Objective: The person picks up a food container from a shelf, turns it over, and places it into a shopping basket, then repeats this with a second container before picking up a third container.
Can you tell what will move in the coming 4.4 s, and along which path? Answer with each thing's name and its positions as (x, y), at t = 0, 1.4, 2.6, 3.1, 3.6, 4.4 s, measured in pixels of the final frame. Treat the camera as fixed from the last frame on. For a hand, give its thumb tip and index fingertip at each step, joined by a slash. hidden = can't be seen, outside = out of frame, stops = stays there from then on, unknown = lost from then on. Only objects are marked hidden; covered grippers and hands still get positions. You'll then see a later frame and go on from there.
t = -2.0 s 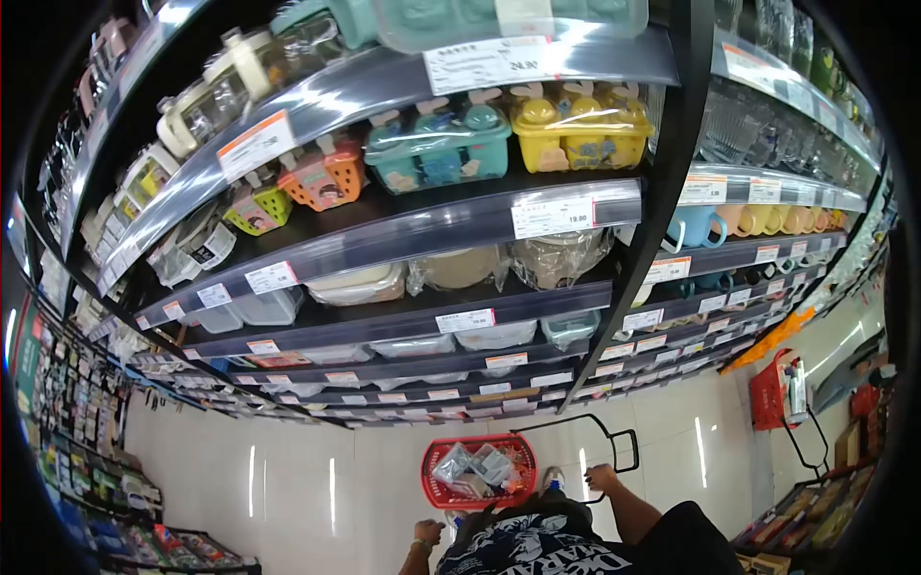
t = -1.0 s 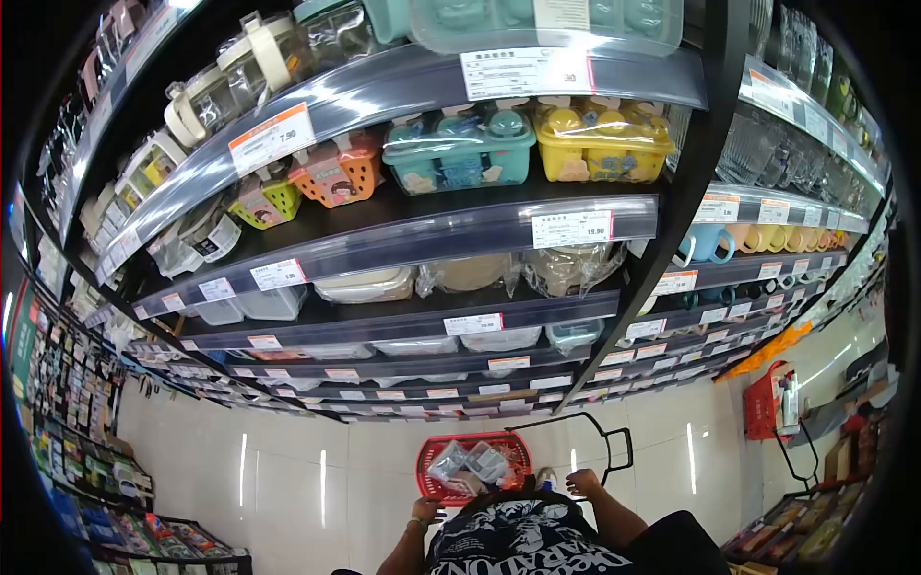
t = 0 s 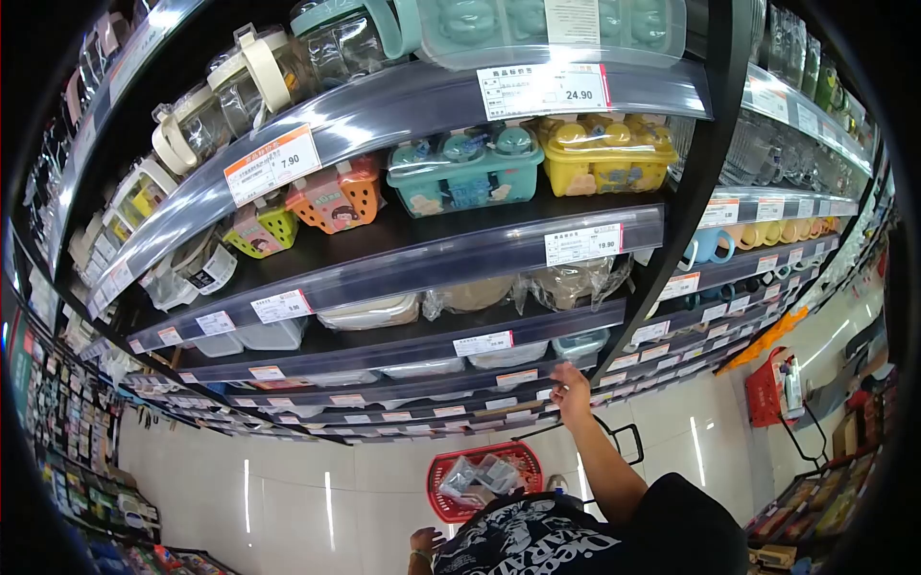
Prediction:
rectangular clear-lidded food container: hidden (496, 390) (462, 503) (400, 516) (419, 511) (404, 520)
left hand: (434, 530)/(436, 524) (435, 531)/(437, 524) (424, 471)/(447, 473) (357, 497)/(379, 491) (359, 508)/(383, 490) (355, 519)/(365, 500)
right hand: (568, 367)/(559, 368) (539, 399)/(542, 386) (499, 502)/(490, 503) (429, 504)/(432, 507) (460, 504)/(449, 502) (443, 503)/(429, 501)

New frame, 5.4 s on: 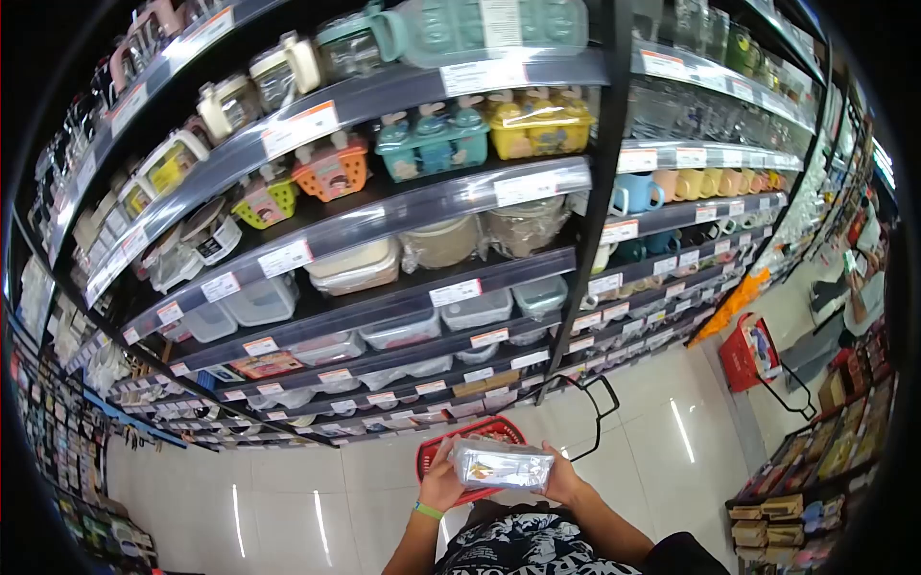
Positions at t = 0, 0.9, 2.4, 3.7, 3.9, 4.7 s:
rectangular clear-lidded food container: (502, 466) (540, 461) (404, 487) (523, 475) (540, 478) (480, 462)
left hand: (451, 462)/(459, 438) (491, 453)/(498, 433) (361, 492)/(361, 472) (470, 465)/(479, 442) (474, 462)/(482, 462) (410, 456)/(428, 454)
right hand: (548, 441)/(518, 450) (584, 445)/(552, 460) (436, 453)/(425, 467) (564, 454)/(536, 466) (578, 465)/(552, 467) (516, 452)/(489, 453)

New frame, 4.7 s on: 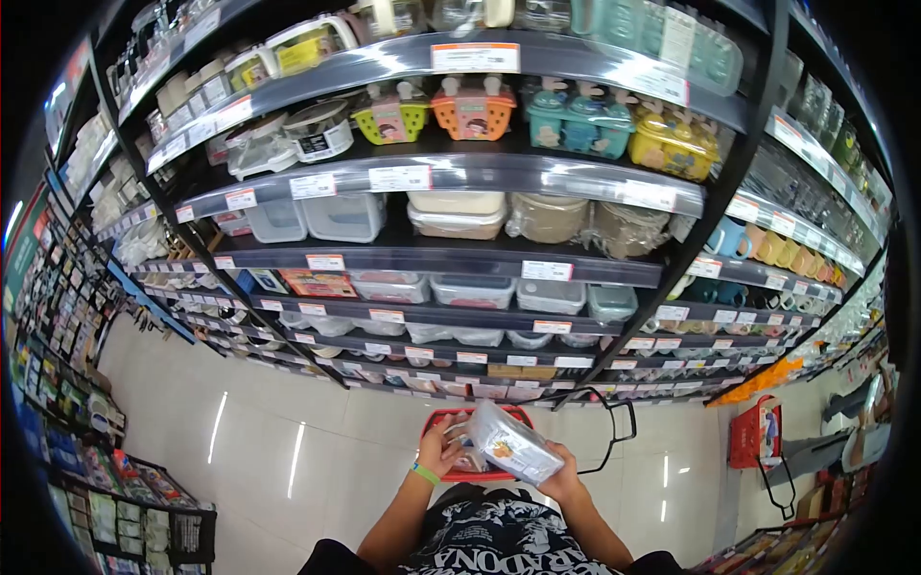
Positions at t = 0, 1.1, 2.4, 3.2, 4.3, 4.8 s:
rectangular clear-lidded food container: (514, 443) (453, 434) (461, 407) (470, 410) (486, 398) (482, 402)
left hand: (447, 416)/(464, 420) (403, 408)/(418, 399) (423, 382)/(443, 377) (423, 385)/(439, 375) (457, 376)/(463, 360) (457, 393)/(454, 371)
right hand: (552, 443)/(524, 437) (502, 417)/(475, 422) (516, 388)/(498, 387) (512, 398)/(493, 402) (524, 407)/(503, 407) (529, 410)/(522, 402)

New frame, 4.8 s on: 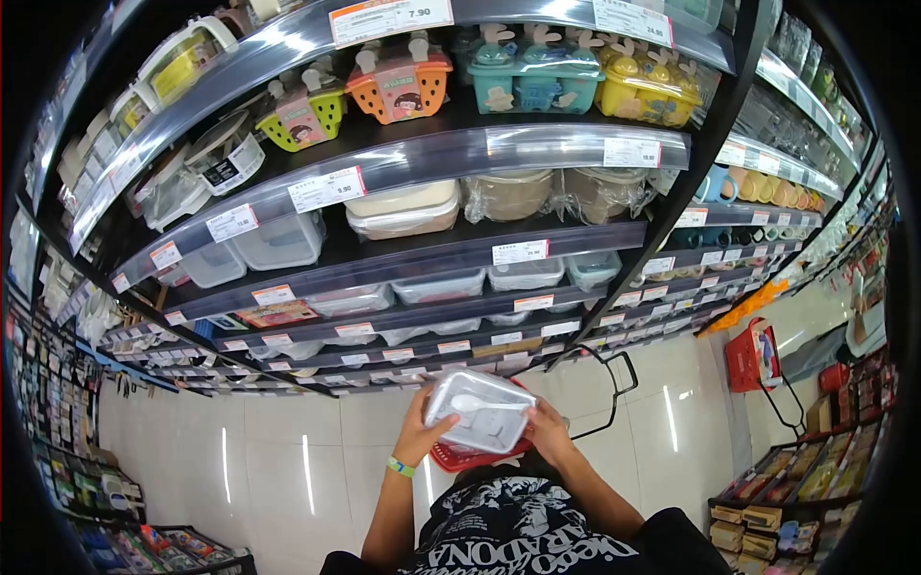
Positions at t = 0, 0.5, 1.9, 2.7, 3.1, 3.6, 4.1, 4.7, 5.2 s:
rectangular clear-lidded food container: (479, 411) (455, 408) (461, 403) (473, 415) (474, 426) (466, 426) (477, 428) (543, 456) (538, 461)
left hand: (451, 412)/(441, 386) (409, 411)/(421, 395) (419, 403)/(428, 385) (430, 425)/(421, 401) (443, 454)/(439, 422) (428, 460)/(412, 425) (432, 432)/(448, 424) (521, 458)/(519, 459) (516, 464)/(524, 468)
right hand: (531, 407)/(521, 397) (539, 379)/(523, 410) (544, 390)/(509, 397) (527, 393)/(492, 392) (532, 407)/(493, 410) (522, 398)/(498, 391) (539, 387)/(513, 382) (576, 419)/(559, 414) (575, 437)/(553, 421)

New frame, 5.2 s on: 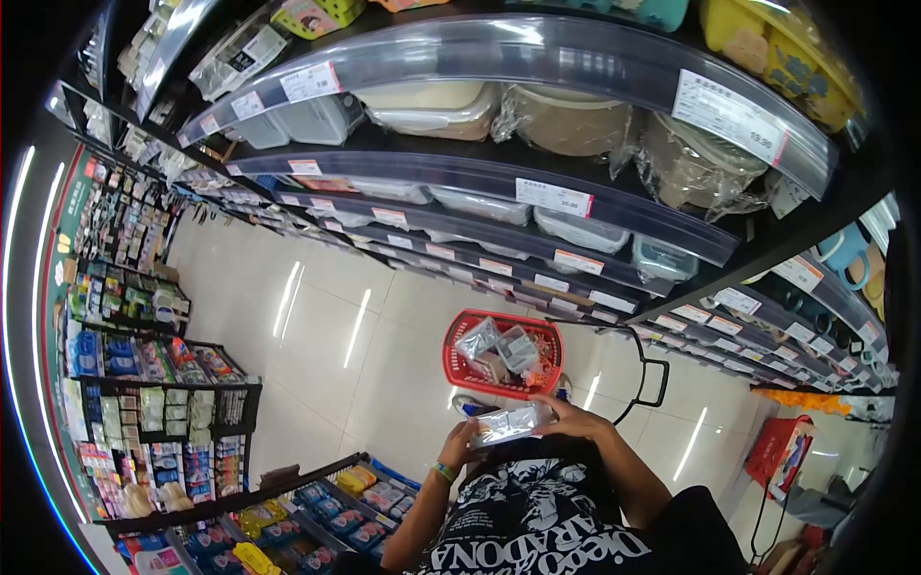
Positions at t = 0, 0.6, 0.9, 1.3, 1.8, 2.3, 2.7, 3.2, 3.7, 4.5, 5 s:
rectangular clear-lidded food container: (509, 424) (490, 416) (499, 390) (490, 372) stops
left hand: (471, 419)/(481, 426) (430, 438)/(434, 432) (385, 496)/(385, 493) (362, 514)/(364, 511) (413, 471)/(415, 464) (479, 415)/(481, 411) (467, 427)/(471, 421) (447, 432)/(450, 432) (426, 403)/(430, 400) (417, 398)/(422, 395) (416, 413)/(420, 408)
right hand: (535, 431)/(531, 399) (498, 424)/(508, 395) (498, 395)/(512, 374) (493, 385)/(510, 369) (580, 433)/(579, 427) (612, 438)/(614, 436) (618, 437)/(617, 433) (579, 398)/(582, 401) (578, 422)/(580, 420) (560, 449)/(560, 449) (555, 422)/(561, 420)

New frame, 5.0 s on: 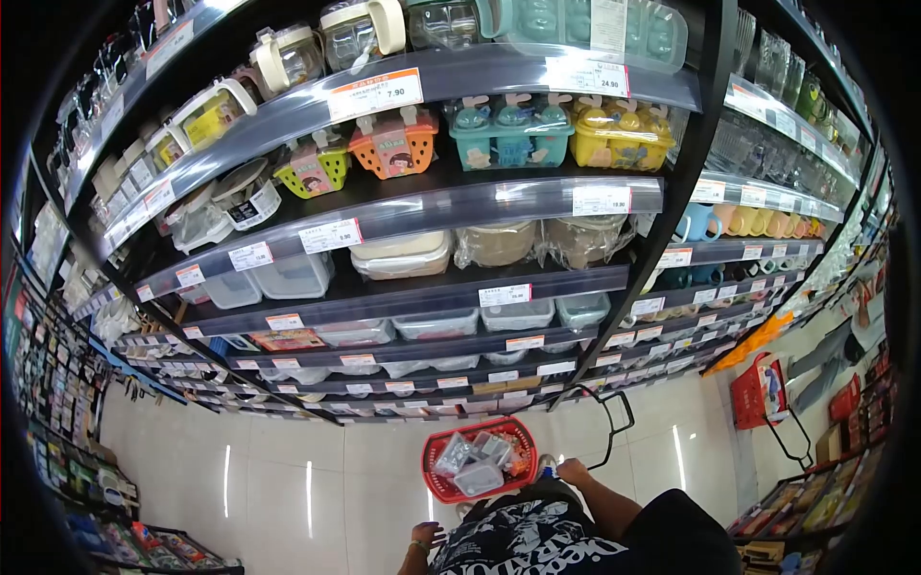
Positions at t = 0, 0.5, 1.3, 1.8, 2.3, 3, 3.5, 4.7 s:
round clear-lidded food container: (560, 346) (560, 346) hidden hidden (567, 350) (550, 361) (492, 444) (403, 509)
left hand: (438, 525)/(439, 521) (443, 522)/(447, 510) (438, 527)/(440, 522) (443, 537)/(443, 533) (445, 537)/(445, 533) (448, 540)/(447, 534) (442, 492)/(447, 490) (340, 522)/(356, 499)
right hand: (560, 477)/(563, 473) (565, 483)/(569, 480) (577, 338)/(574, 340) (566, 334)/(562, 336) (563, 344)/(560, 348) (562, 362)/(557, 361) (525, 447)/(518, 433) (425, 504)/(416, 496)

